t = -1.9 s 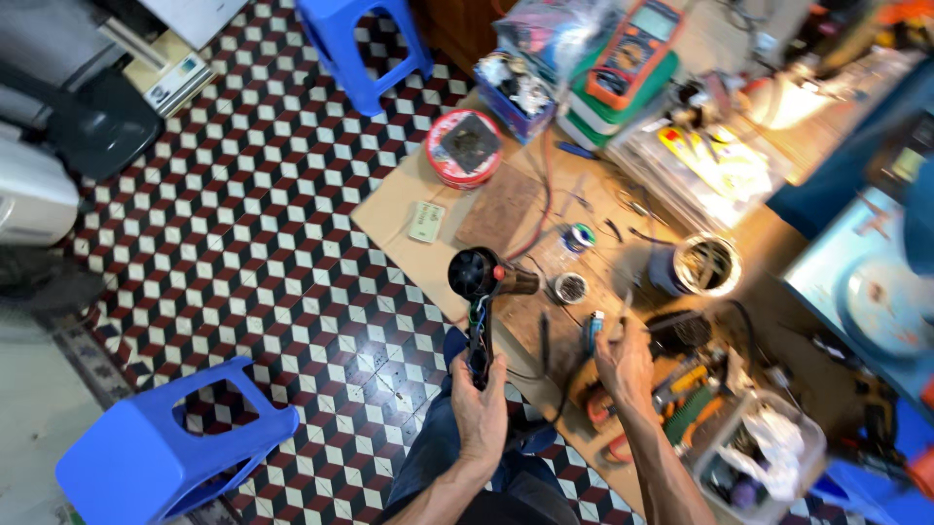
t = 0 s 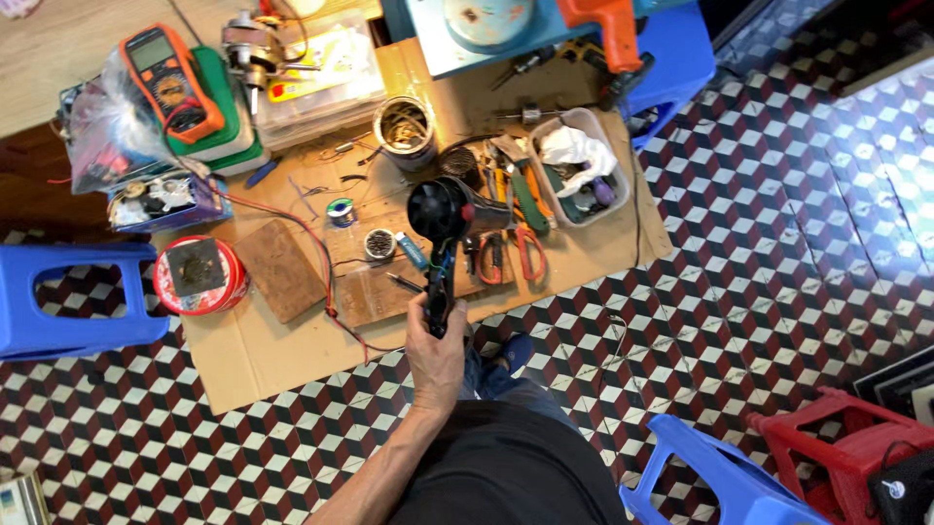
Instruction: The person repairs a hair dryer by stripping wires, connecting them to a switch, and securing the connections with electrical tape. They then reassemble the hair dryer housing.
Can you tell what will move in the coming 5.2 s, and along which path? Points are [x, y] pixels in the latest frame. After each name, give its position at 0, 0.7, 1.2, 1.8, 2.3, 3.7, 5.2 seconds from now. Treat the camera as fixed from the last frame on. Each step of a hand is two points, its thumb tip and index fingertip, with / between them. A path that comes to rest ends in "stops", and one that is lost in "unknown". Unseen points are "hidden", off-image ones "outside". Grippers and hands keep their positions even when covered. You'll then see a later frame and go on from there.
black hair dryer: [444, 230] [418, 215] [369, 193] [324, 189] [316, 172] [669, 249] [641, 264]
blue lighter: [413, 251] [413, 251] [413, 251] [413, 251] [410, 239] [643, 322] [613, 326]
small pale green box with handwriting: hidden [566, 166] [429, 86] [346, 73] stops
left hand: [460, 304]/[444, 299] [443, 284]/[428, 286] [397, 252]/[386, 257] [348, 242]/[341, 252] [339, 225]/[327, 234] [619, 294]/[605, 269] [578, 307]/[576, 258]
right hand: outside [565, 152]/[561, 139] [421, 66]/[418, 67] [385, 56]/[389, 43] [402, 236]/[407, 214] [679, 292]/[655, 294] [642, 306]/[623, 309]

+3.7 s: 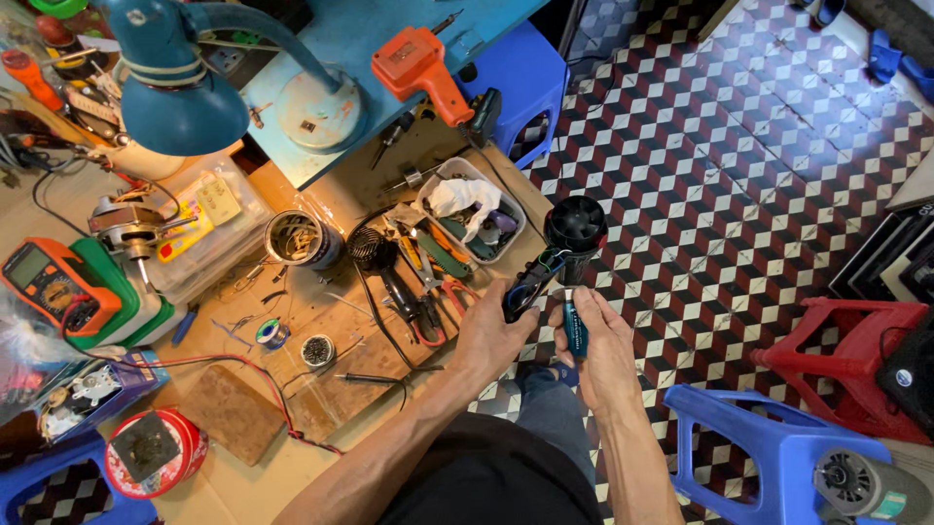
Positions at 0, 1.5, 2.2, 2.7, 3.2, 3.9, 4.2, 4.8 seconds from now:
black hair dryer: [562, 251] [541, 276] [543, 279] [545, 274] [549, 280] [550, 284] [546, 282] [539, 277]
blue lighter: [575, 324] [554, 337] [554, 339] [547, 341] [542, 349] stops
left hand: [536, 311]/[516, 292] [503, 340]/[485, 294] [507, 339]/[489, 292] [511, 335]/[490, 286] [513, 343]/[494, 294] [513, 344]/[496, 296] [512, 343]/[494, 295] [511, 336]/[488, 288]
right hand: [581, 291]/[563, 301] [560, 314]/[546, 324] [561, 315]/[547, 327] [553, 315]/[539, 328] [548, 326]/[534, 330] [547, 328]/[531, 337] [545, 326]/[530, 339] [542, 320]/[530, 335]

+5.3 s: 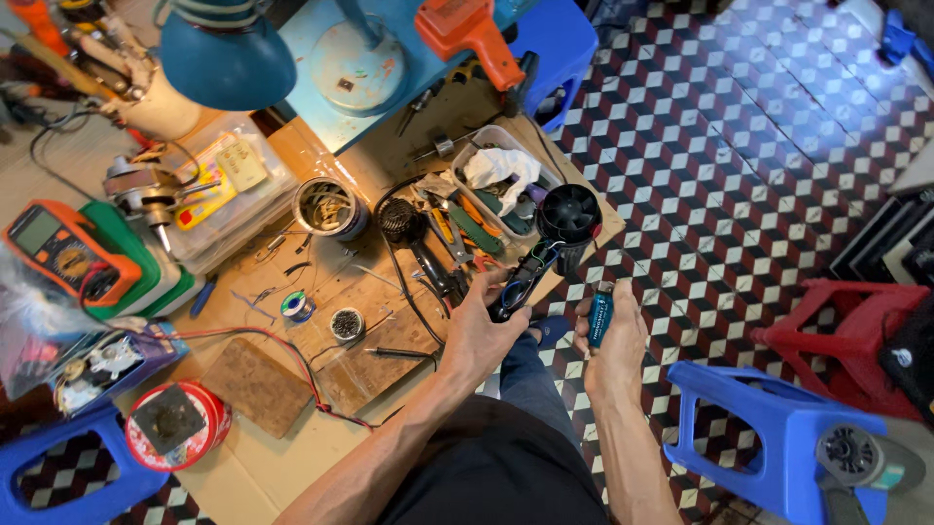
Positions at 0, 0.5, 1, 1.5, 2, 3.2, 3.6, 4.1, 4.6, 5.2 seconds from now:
black hair dryer: [555, 241] [379, 225] [314, 232] [334, 218] [331, 216] [364, 222] [367, 223] [359, 226] [354, 219] [361, 217]
blue lighter: [600, 316] [478, 283] [417, 289] [409, 268] [388, 250] [428, 276] [427, 277] [392, 271] [384, 272] [403, 265]
left hand: [526, 311]/[504, 273] [380, 294]/[380, 293] [306, 304]/[330, 297] [341, 289]/[344, 285] [349, 289]/[323, 273] [376, 305]/[340, 275] [373, 301]/[353, 280] [365, 284]/[369, 282] [363, 281]/[367, 279] [383, 284]/[358, 269]
right hand: [628, 282]/[600, 296] [479, 244]/[463, 260] [409, 253]/[406, 269] [389, 234]/[390, 240] [365, 253]/[372, 247] [409, 255]/[405, 255] [416, 244]/[406, 254] [374, 236]/[372, 256] [363, 238]/[365, 263] [390, 236]/[392, 266]

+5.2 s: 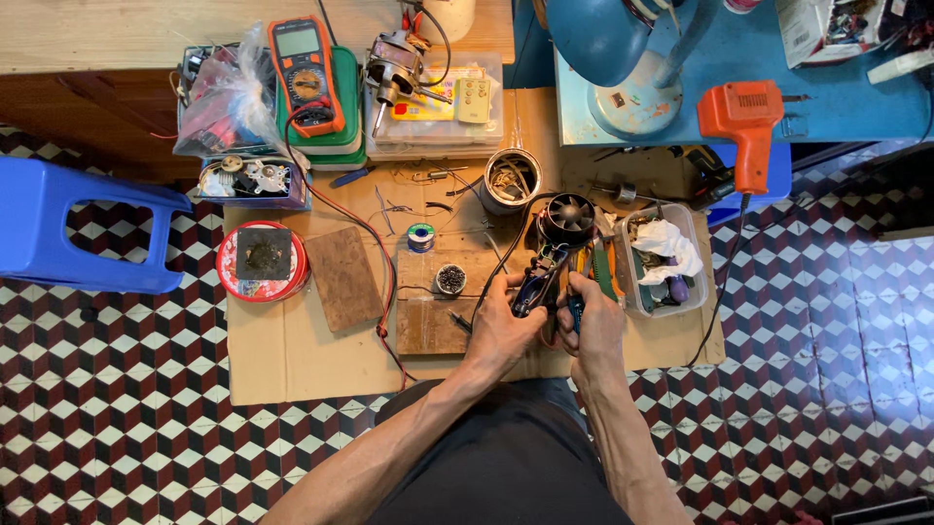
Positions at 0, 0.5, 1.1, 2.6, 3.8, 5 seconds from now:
black hair dryer: [559, 242] [565, 246] [565, 248] [571, 257] [565, 258] [559, 251]
blue lighter: [574, 308] [570, 316] [568, 316] [565, 328] [579, 338] [553, 287]
left hand: [540, 308]/[520, 277] [543, 310]/[523, 277] [541, 311]/[522, 276] [547, 318]/[530, 286] [541, 321]/[522, 288] [532, 310]/[526, 299]
right hand: [580, 277]/[563, 301] [583, 291]/[563, 298] [578, 291]/[566, 306] [576, 301]/[559, 317] [591, 301]/[571, 319] [557, 269]/[541, 292]

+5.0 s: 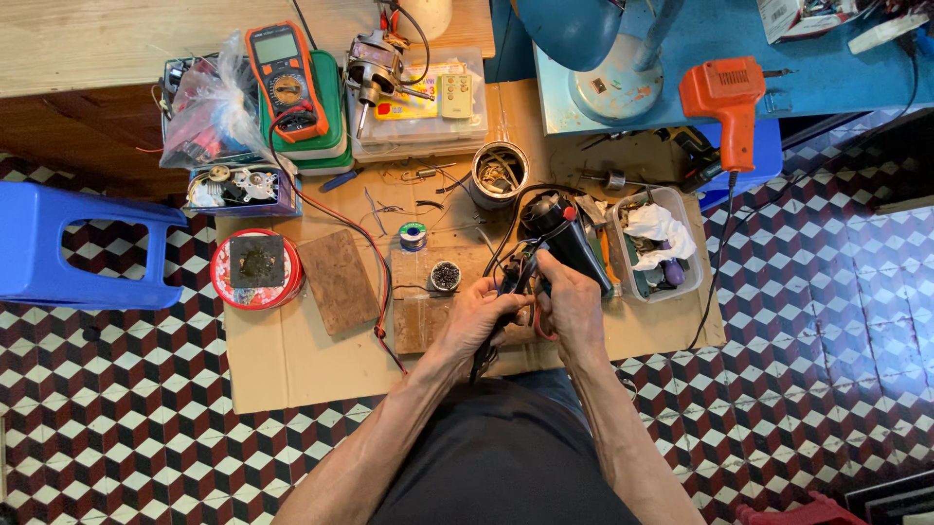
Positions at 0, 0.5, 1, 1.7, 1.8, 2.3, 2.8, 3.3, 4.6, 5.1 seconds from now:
black hair dryer: [547, 238] [543, 233] [544, 233] [537, 237] [533, 233] [504, 213] [484, 211] [394, 203] [479, 175] [479, 175]
blue lighter: [543, 273] [532, 269] [535, 269] [650, 308] [659, 287] [632, 245] stops
left hand: [524, 298]/[518, 288] [522, 305]/[514, 287] [524, 309]/[513, 289] [511, 308]/[501, 290] [508, 305]/[497, 286] [494, 294]/[471, 267] [476, 289]/[450, 261] [415, 272]/[397, 263] [484, 238]/[454, 224] [420, 266]/[411, 246]
right hand: [546, 255]/[531, 279] [545, 251]/[538, 268] [545, 248]/[537, 267] [651, 292]/[648, 287] [654, 279]/[656, 270] [620, 283]/[623, 276] [552, 274]/[541, 267] [520, 309]/[512, 305] [554, 335]/[547, 334] [582, 334]/[568, 345]

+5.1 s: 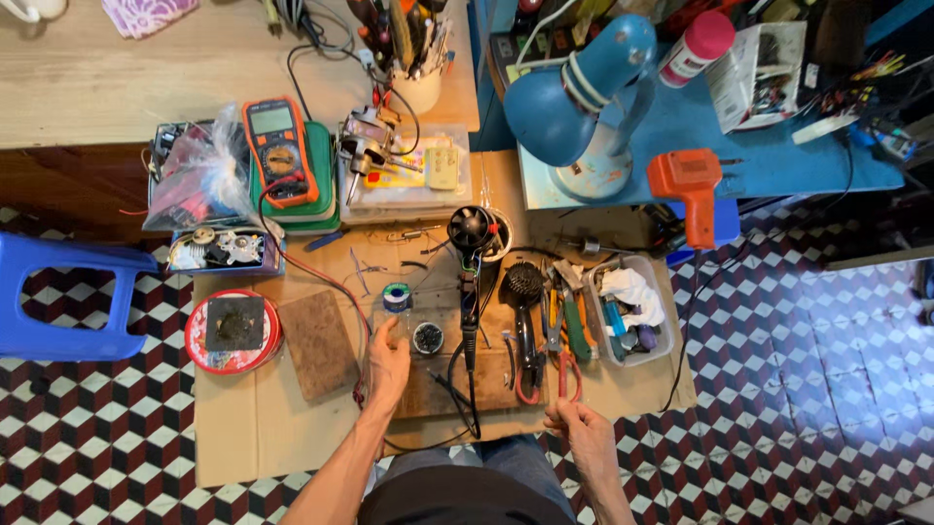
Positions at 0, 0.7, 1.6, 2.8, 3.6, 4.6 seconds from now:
small pale green box with handwriting: [442, 168] [442, 168] [427, 153] [258, 522] [210, 418] [238, 403]
left hand: [404, 331]/[395, 310] [392, 389]/[379, 375] [384, 366]/[358, 362] outside/[247, 511] [222, 417]/[193, 418] [441, 284]/[441, 287]
right hand: [564, 401]/[550, 412] [556, 273]/[565, 247] [412, 171]/[440, 130] [360, 441]/[319, 385] [399, 405]/[390, 367] [488, 252]/[488, 261]

